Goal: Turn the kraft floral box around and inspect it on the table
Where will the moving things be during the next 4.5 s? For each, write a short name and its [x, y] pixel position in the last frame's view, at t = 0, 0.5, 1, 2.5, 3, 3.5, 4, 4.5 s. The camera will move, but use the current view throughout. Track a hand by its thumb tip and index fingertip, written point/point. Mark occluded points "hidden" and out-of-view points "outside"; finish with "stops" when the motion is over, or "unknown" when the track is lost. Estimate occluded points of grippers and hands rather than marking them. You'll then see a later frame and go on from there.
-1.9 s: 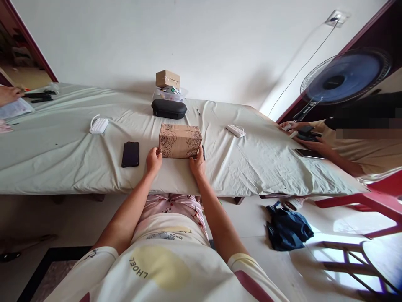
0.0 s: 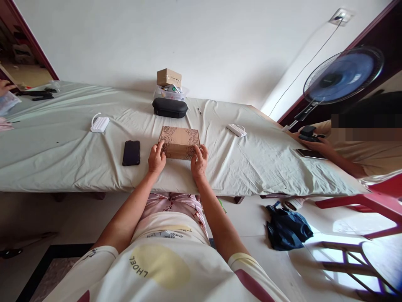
right hand: [196, 155]/[192, 146] [191, 159]/[194, 144] [191, 160]/[194, 144] [201, 154]/[209, 145] [199, 148]/[200, 140] [193, 155]/[199, 139] [190, 156]/[197, 141] [188, 155]/[196, 142]

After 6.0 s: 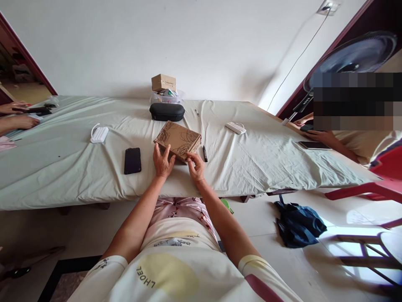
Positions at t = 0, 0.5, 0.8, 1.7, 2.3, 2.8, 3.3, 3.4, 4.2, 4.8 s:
kraft box with floral print: [178, 140] [182, 141] [181, 143] [176, 146] [181, 143] [185, 147] [182, 144] [181, 144] [186, 144] [186, 143]
left hand: [175, 155]/[168, 145] [176, 156]/[172, 147] [176, 156]/[173, 146] [162, 152]/[155, 144] [178, 158]/[175, 149] [174, 156]/[174, 149] [166, 154]/[163, 149] [167, 157]/[164, 153] [166, 154]/[164, 147] [170, 154]/[165, 142]
right hand: [189, 158]/[185, 154] [179, 153]/[178, 149] [202, 148]/[202, 145] [180, 166]/[179, 163] [178, 166]/[175, 156] [197, 155]/[198, 145] [197, 159]/[202, 146] [196, 160]/[202, 146] [205, 156]/[210, 147] [188, 154]/[188, 142]

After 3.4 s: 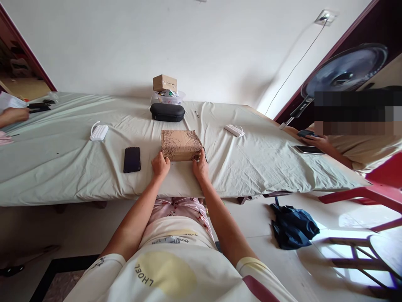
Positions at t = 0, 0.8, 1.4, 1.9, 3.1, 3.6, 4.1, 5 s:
left hand: [166, 156]/[163, 153] [166, 154]/[164, 146] [169, 154]/[165, 142] [167, 156]/[165, 142] [166, 154]/[159, 144] [167, 154]/[166, 147] [177, 160]/[181, 150] [164, 155]/[158, 146]
right hand: [195, 160]/[201, 147] [204, 157]/[209, 148] [187, 154]/[187, 142] [185, 155]/[184, 143] [191, 160]/[201, 146] [199, 158]/[199, 150] [189, 161]/[187, 151] [197, 161]/[201, 148]

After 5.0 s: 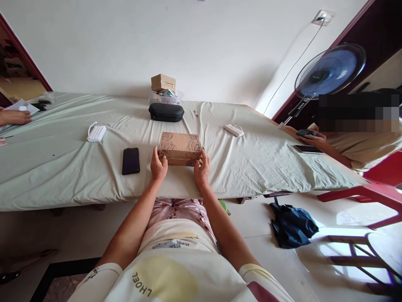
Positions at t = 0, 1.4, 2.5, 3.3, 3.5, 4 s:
left hand: [164, 156]/[157, 147] [163, 155]/[160, 150] [172, 160]/[160, 147] [171, 158]/[160, 148] stops

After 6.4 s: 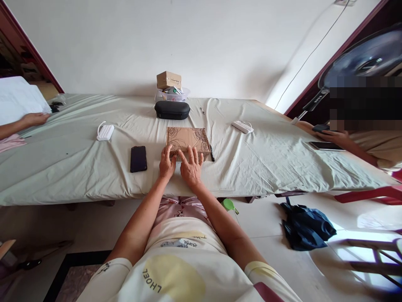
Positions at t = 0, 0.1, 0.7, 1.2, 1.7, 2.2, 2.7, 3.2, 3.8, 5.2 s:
left hand: [174, 154]/[171, 145] [174, 154]/[171, 145] [175, 154]/[171, 145] [174, 154]/[170, 144] [174, 154]/[169, 143] [171, 156]/[162, 144] [174, 158]/[164, 149] [182, 161]/[163, 145] [186, 163]/[164, 144] [170, 149]/[164, 145]
right hand: [183, 163]/[178, 151] [178, 164]/[172, 152] [201, 158]/[205, 143] [200, 162]/[206, 145] [201, 162]/[211, 146] [200, 162]/[205, 150] [201, 162]/[204, 151] [193, 160]/[211, 148] [191, 160]/[212, 149] [208, 149]/[209, 143]

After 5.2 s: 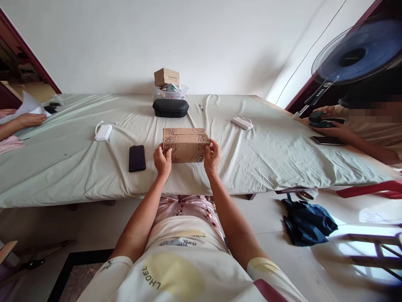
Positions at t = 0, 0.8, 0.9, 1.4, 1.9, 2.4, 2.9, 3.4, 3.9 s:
left hand: [169, 148]/[163, 144] [172, 157]/[162, 146] [177, 157]/[162, 144] [181, 156]/[161, 144] [171, 152]/[162, 147] [165, 154]/[163, 149] [175, 157]/[164, 149] [179, 160]/[161, 145] [165, 160]/[162, 150]
right hand: [207, 146]/[208, 141] [196, 156]/[206, 144] [193, 155]/[209, 143] [190, 156]/[205, 143] [205, 152]/[209, 145] [204, 155]/[203, 150] [193, 159]/[202, 148] [191, 158]/[208, 144] [202, 160]/[205, 146]

